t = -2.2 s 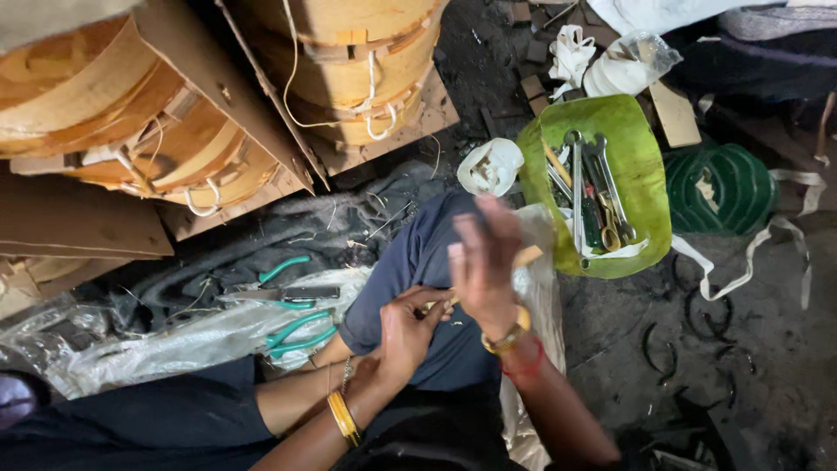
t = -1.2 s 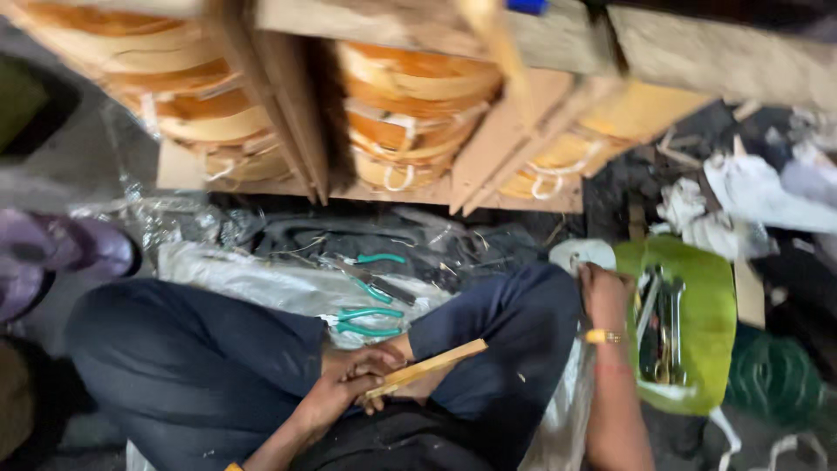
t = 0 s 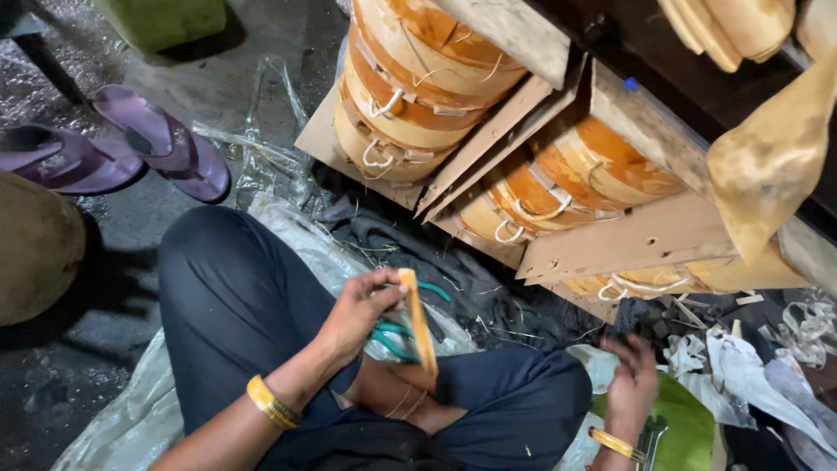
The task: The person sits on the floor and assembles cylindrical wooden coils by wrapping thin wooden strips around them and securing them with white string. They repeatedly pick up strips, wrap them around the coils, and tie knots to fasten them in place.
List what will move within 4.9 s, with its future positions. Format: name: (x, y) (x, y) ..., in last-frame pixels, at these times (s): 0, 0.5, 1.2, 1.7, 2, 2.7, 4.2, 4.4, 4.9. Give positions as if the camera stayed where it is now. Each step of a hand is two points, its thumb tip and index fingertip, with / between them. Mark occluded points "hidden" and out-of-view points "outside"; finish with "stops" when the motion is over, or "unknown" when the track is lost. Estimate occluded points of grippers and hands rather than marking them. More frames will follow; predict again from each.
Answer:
folded tan paper strip: (418, 323) (396, 333) (424, 209) (393, 175) (399, 141) (400, 138) (402, 63) (414, 55) (403, 136)
left hand: (408, 292)/(411, 291) (407, 270)/(419, 260) (378, 157)/(368, 123) (377, 111)/(381, 85) (382, 122)/(379, 106) (383, 142)/(384, 114) (390, 117)/(377, 109) (385, 118)/(386, 96) (385, 133)/(395, 108)
right hand: (618, 363)/(626, 332) (452, 301)/(434, 277) (428, 174)/(424, 175) (401, 135)/(402, 125) (400, 142)/(408, 128) (405, 142)/(410, 143) (413, 142)/(429, 115) (421, 148)/(429, 116) (401, 149)/(411, 118)

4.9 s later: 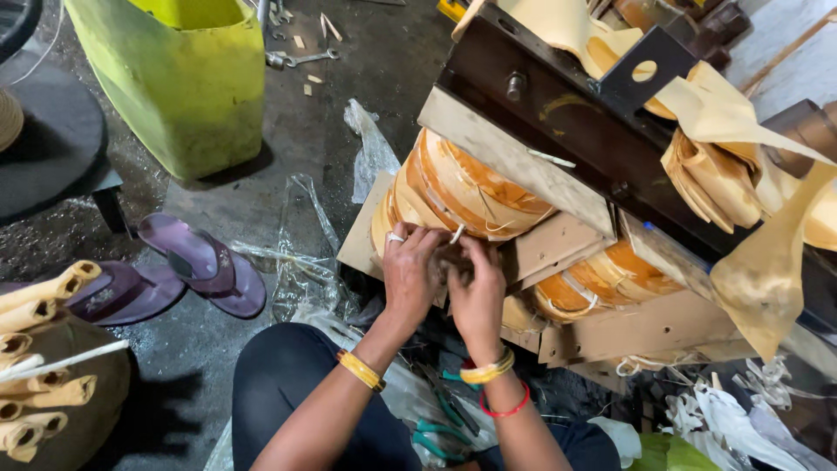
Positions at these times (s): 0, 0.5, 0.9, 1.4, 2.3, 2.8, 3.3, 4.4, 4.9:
folded tan paper strip: (451, 255) (457, 258) (455, 264) (444, 249) (456, 238) (464, 244) (466, 257) (460, 233) (454, 238)
left hand: (436, 253)/(447, 233) (436, 252)/(442, 234) (431, 251)/(439, 233) (436, 244)/(441, 231) (443, 243)/(451, 229) (439, 246)/(450, 227) (445, 239)/(448, 223) (453, 239)/(452, 221) (438, 235)/(443, 224)
right hand: (448, 265)/(456, 238) (451, 272)/(464, 264) (451, 279)/(464, 274) (448, 237)/(444, 252) (464, 253)/(463, 228) (457, 257)/(469, 248) (467, 274)/(476, 272) (473, 253)/(473, 239) (464, 255)/(470, 235)

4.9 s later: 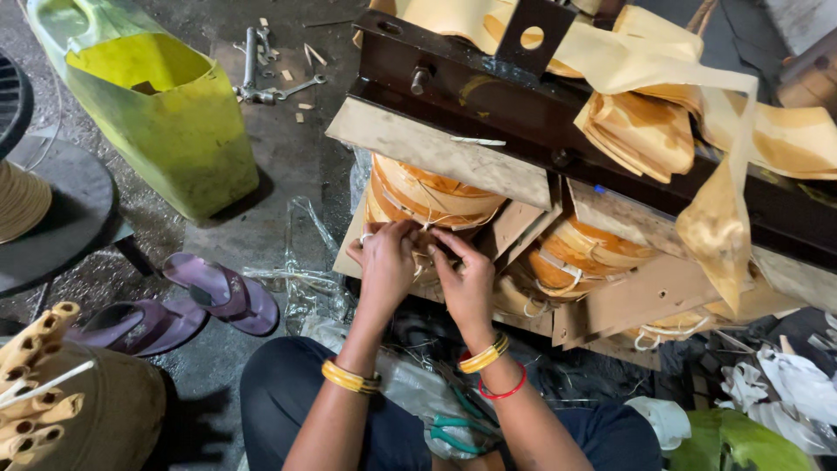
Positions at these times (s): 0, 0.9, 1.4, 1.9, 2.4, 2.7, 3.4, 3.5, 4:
folded tan paper strip: (422, 237) (404, 242) (422, 242) (415, 233) (425, 253) (413, 259) hidden hidden hidden
left hand: (408, 237)/(413, 225) (433, 249)/(425, 237) (420, 236)/(409, 237) (418, 245)/(412, 231) (426, 250)/(430, 258) (402, 248)/(415, 247) (416, 234)/(424, 236) (416, 235)/(425, 236) (410, 249)/(415, 235)
right hand: (433, 252)/(436, 231) (406, 257)/(413, 255) (439, 245)/(421, 226) (425, 239)/(425, 227) (439, 234)/(424, 228) (434, 248)/(429, 242) (417, 243)/(418, 235) (421, 248)/(414, 236) (415, 245)/(423, 233)

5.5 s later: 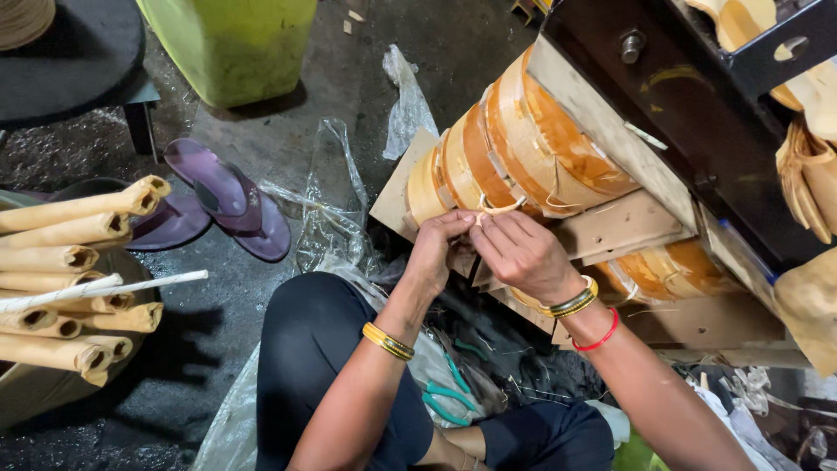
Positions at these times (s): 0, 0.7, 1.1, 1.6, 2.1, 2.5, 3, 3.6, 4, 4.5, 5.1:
folded tan paper strip: (479, 218) (475, 229) (474, 235) (419, 196) (451, 199) (473, 221) hidden hidden hidden (480, 216) (469, 216)
left hand: (468, 219)/(480, 217) (480, 223)/(484, 207) (459, 244)/(475, 213) (414, 193)/(422, 197) (436, 190)/(458, 189) (436, 205)/(480, 206) (514, 237)/(521, 221) (540, 237)/(542, 225) (503, 226)/(506, 229) (472, 223)/(473, 216) (464, 222)/(469, 213)
right hand: (487, 241)/(478, 224) (476, 240)/(473, 227) (605, 410)/(617, 385) (593, 458)/(603, 436) (613, 451)/(618, 428) (518, 301)/(530, 286) (523, 249)/(510, 217) (540, 232)/(534, 226) (514, 252)/(499, 223) (512, 280)/(488, 256) (493, 255)/(478, 224)

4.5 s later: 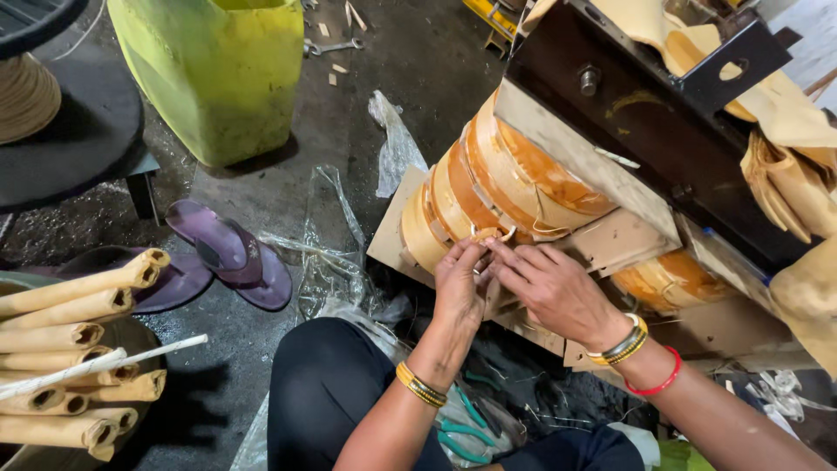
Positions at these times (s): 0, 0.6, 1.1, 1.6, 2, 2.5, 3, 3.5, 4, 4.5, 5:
large stained tan paper sheet: (808, 304) (808, 304) (808, 304) (808, 304) (808, 304) (808, 304) (808, 304) (808, 304) (808, 304) outside (726, 240)
left hand: (481, 243)/(481, 236) (473, 242)/(477, 234) (484, 249)/(480, 232) (471, 244)/(478, 228) (465, 244)/(466, 233) (464, 241)/(466, 233) (461, 242)/(468, 230) (468, 261)/(471, 241) (450, 241)/(458, 230) (489, 222)/(496, 198) (790, 292)/(794, 276)
right hand: (523, 289)/(500, 269) (503, 269)/(488, 242) (511, 254)/(494, 216) (512, 277)/(528, 256) (475, 285)/(493, 259) (425, 270)/(457, 246) (475, 276)/(472, 239) (479, 248)/(481, 242) (538, 303)/(526, 275) (819, 375)/(835, 382) (750, 392)/(768, 390)

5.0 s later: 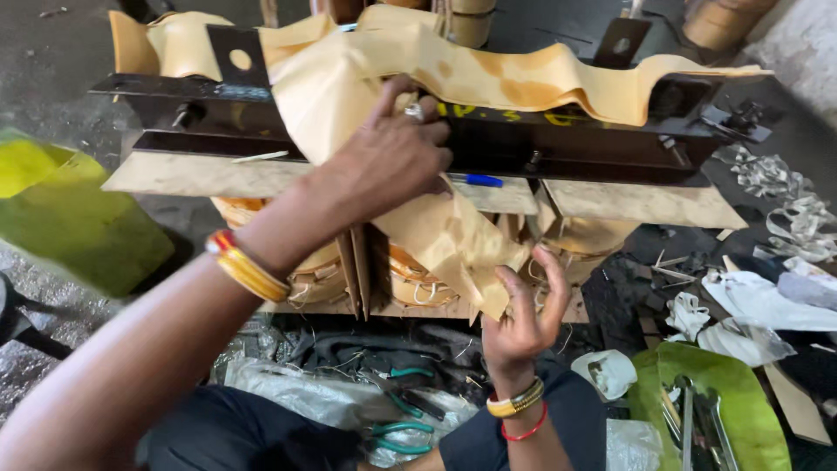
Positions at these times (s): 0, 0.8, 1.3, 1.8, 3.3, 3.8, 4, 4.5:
large stained tan paper sheet: (386, 170) (386, 197) (337, 139) (456, 126) hidden hidden hidden hidden
stained tan paper piece: hidden hidden (538, 241) (522, 329) (559, 443) (558, 446) (553, 442) (563, 445)
left hand: (442, 184)/(440, 169) (436, 185)/(434, 173) (438, 102)/(432, 102) (507, 214)/(519, 173) (528, 428)/(533, 418) (522, 421)/(523, 415) (518, 421)/(528, 420) (517, 430)/(536, 431)
right hand: (494, 280)/(503, 271) (552, 263)/(558, 251) (573, 291)/(573, 284) (582, 360)/(583, 347) outside/(609, 467) (603, 469)/(602, 465) (610, 470)/(603, 463) (622, 467)/(608, 461)

